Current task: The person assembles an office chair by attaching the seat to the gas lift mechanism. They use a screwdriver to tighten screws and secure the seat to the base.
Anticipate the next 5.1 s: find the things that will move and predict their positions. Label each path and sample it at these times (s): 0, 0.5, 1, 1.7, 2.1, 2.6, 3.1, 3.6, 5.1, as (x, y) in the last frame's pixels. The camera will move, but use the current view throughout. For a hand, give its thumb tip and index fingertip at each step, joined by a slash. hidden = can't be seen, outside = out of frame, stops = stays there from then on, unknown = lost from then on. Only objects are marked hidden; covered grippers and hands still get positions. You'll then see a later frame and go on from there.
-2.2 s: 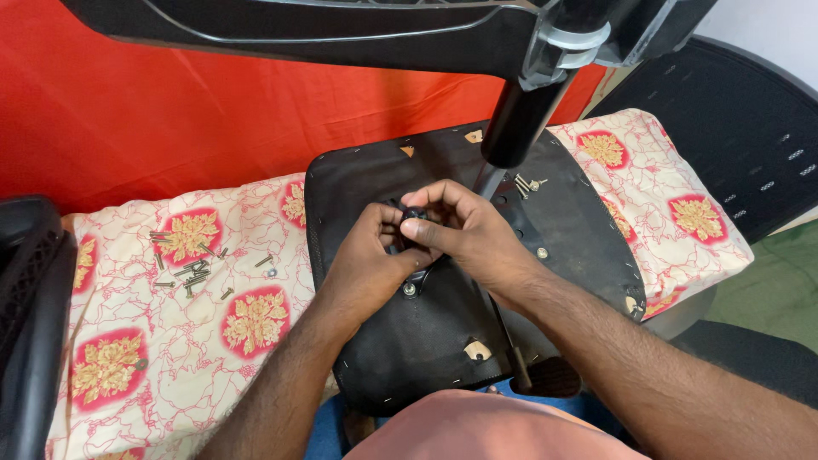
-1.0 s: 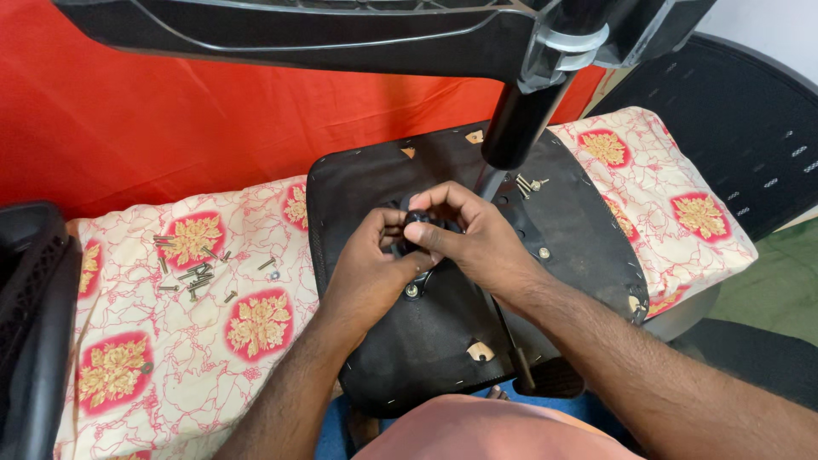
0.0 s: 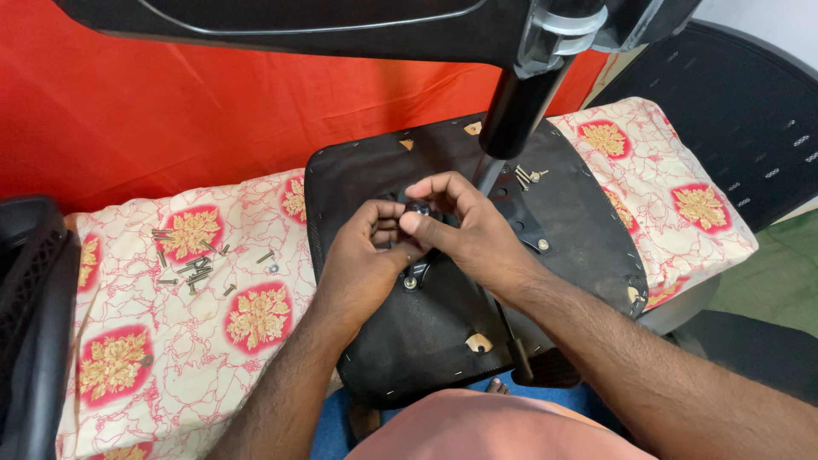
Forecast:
left hand: (424, 241)/(413, 216) (421, 241)/(418, 210) (421, 235)/(420, 203) (423, 232)/(423, 210) (423, 231)/(422, 203) (426, 242)/(417, 215) (425, 239)/(420, 213) (421, 238)/(420, 210) (424, 233)/(418, 189)
right hand: (408, 219)/(409, 198) (424, 199)/(403, 192) (421, 203)/(400, 199) (416, 208)/(410, 185) (417, 217)/(415, 178) (417, 222)/(416, 181) (414, 226)/(417, 193) (416, 225)/(419, 186) (422, 221)/(416, 175)

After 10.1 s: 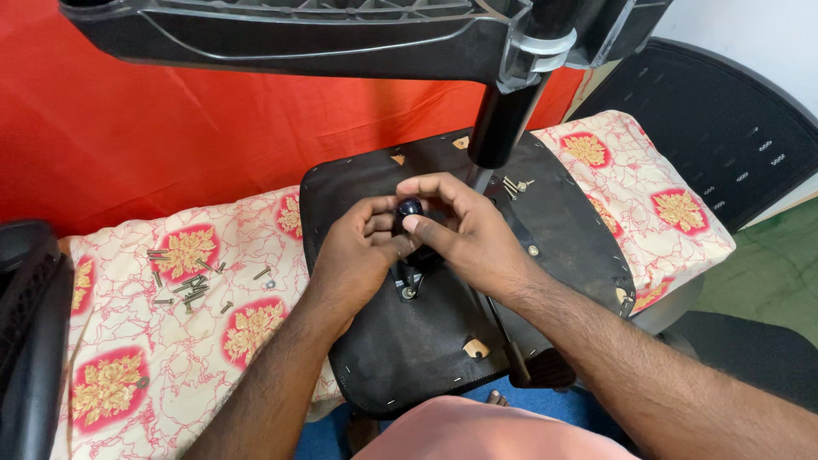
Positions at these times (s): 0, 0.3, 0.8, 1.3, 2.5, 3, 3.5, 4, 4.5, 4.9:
black-handled screwdriver: (406, 220) (398, 229) (430, 231) (444, 237) (394, 222) (540, 193) (583, 185) (574, 189) stops
metal screw with washer: (408, 293) (408, 293) (411, 291) (414, 295) hidden (261, 274) stops
left hand: (413, 241)/(407, 205) (414, 248)/(405, 227) (416, 292)/(414, 261) (417, 304)/(413, 291) (317, 261)/(316, 248) (517, 239)/(512, 221) (561, 213)/(552, 210) (553, 221)/(541, 217) stops
right hand: (410, 224)/(403, 191) (402, 236)/(399, 209) (428, 244)/(422, 206) (442, 245)/(441, 208) (389, 230)/(396, 193) (540, 182)/(564, 143) (596, 186)/(604, 148) (585, 191)/(589, 152) (579, 194)/(594, 161) (577, 198)/(592, 163)

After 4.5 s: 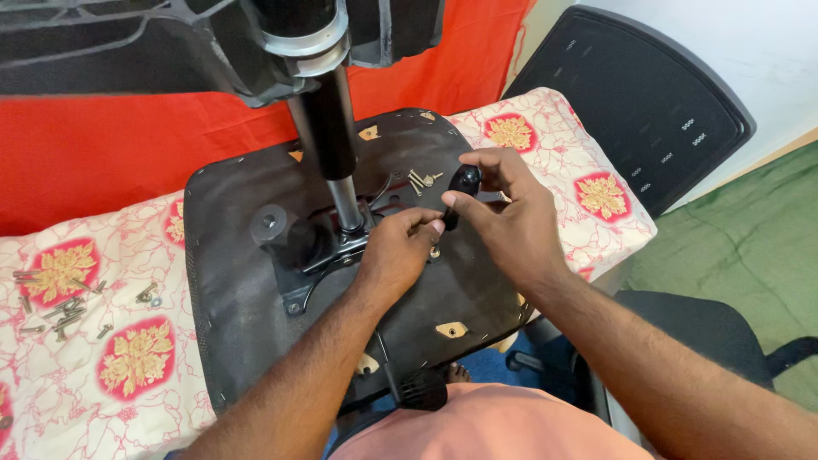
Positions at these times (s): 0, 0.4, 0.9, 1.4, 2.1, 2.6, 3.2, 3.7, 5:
black-handled screwdriver: (459, 195) (461, 197) (458, 194) (445, 191) (443, 199) (445, 198) (449, 188) (447, 189) (444, 200)
left hand: (439, 224)/(440, 219) (441, 225)/(442, 220) (456, 212)/(454, 177) (454, 210)/(442, 160) (468, 209)/(453, 159) (463, 211)/(449, 158) (462, 203)/(454, 149) (462, 204)/(453, 148) (457, 216)/(446, 157)
right hand: (450, 200)/(464, 163) (451, 204)/(463, 165) (453, 198)/(456, 166) (456, 174)/(444, 171) (448, 181)/(442, 171) (451, 182)/(445, 167) (458, 180)/(448, 161) (457, 175)/(446, 165) (448, 185)/(444, 177)

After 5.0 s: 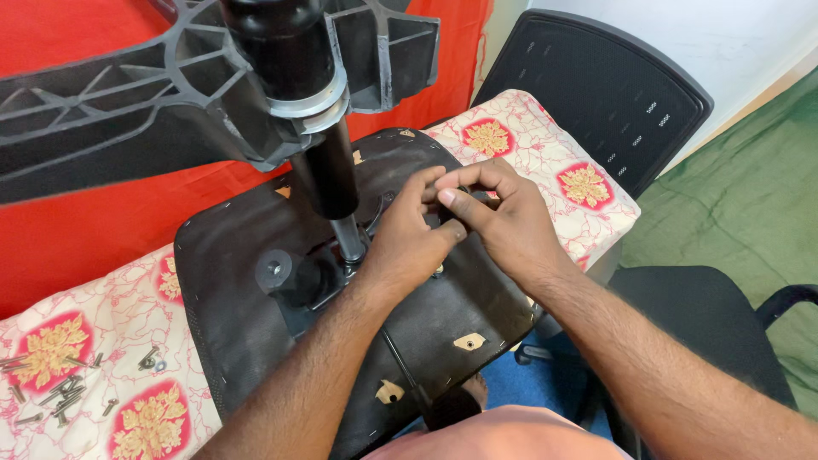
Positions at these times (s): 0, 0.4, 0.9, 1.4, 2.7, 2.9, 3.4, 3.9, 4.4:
left hand: (462, 225)/(441, 170) (458, 227)/(435, 173) (461, 221)/(437, 169) (462, 222)/(439, 171) (456, 222)/(450, 180) (459, 224)/(450, 185) (464, 222)/(453, 189) (459, 215)/(449, 171) (458, 212)/(442, 160)
right hand: (451, 197)/(444, 190) (450, 198)/(446, 187) (450, 199)/(448, 187) (453, 198)/(448, 184) (454, 195)/(450, 180) (449, 197)/(449, 179) (458, 198)/(448, 180) (457, 187)/(448, 168) (454, 189)/(448, 175)

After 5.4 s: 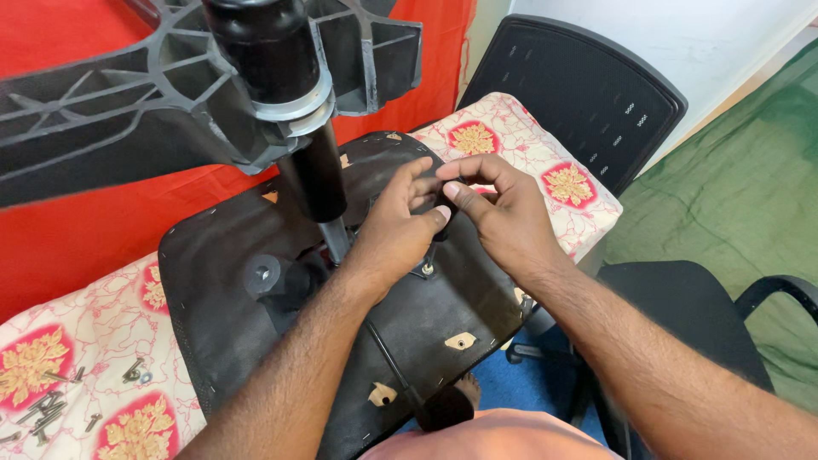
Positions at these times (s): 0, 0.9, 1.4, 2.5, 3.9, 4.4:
black-handled screwdriver: (444, 203) (448, 204) (452, 199) (445, 204) (484, 202) (515, 192)
left hand: (447, 214)/(429, 163) (457, 228)/(443, 185) (455, 221)/(446, 205) (447, 211)/(438, 187) (437, 271)/(425, 243) (434, 269)/(430, 257)
right hand: (447, 188)/(441, 173) (436, 202)/(437, 178) (439, 198)/(437, 181) (437, 187)/(429, 174) (486, 194)/(487, 169) (511, 183)/(516, 165)

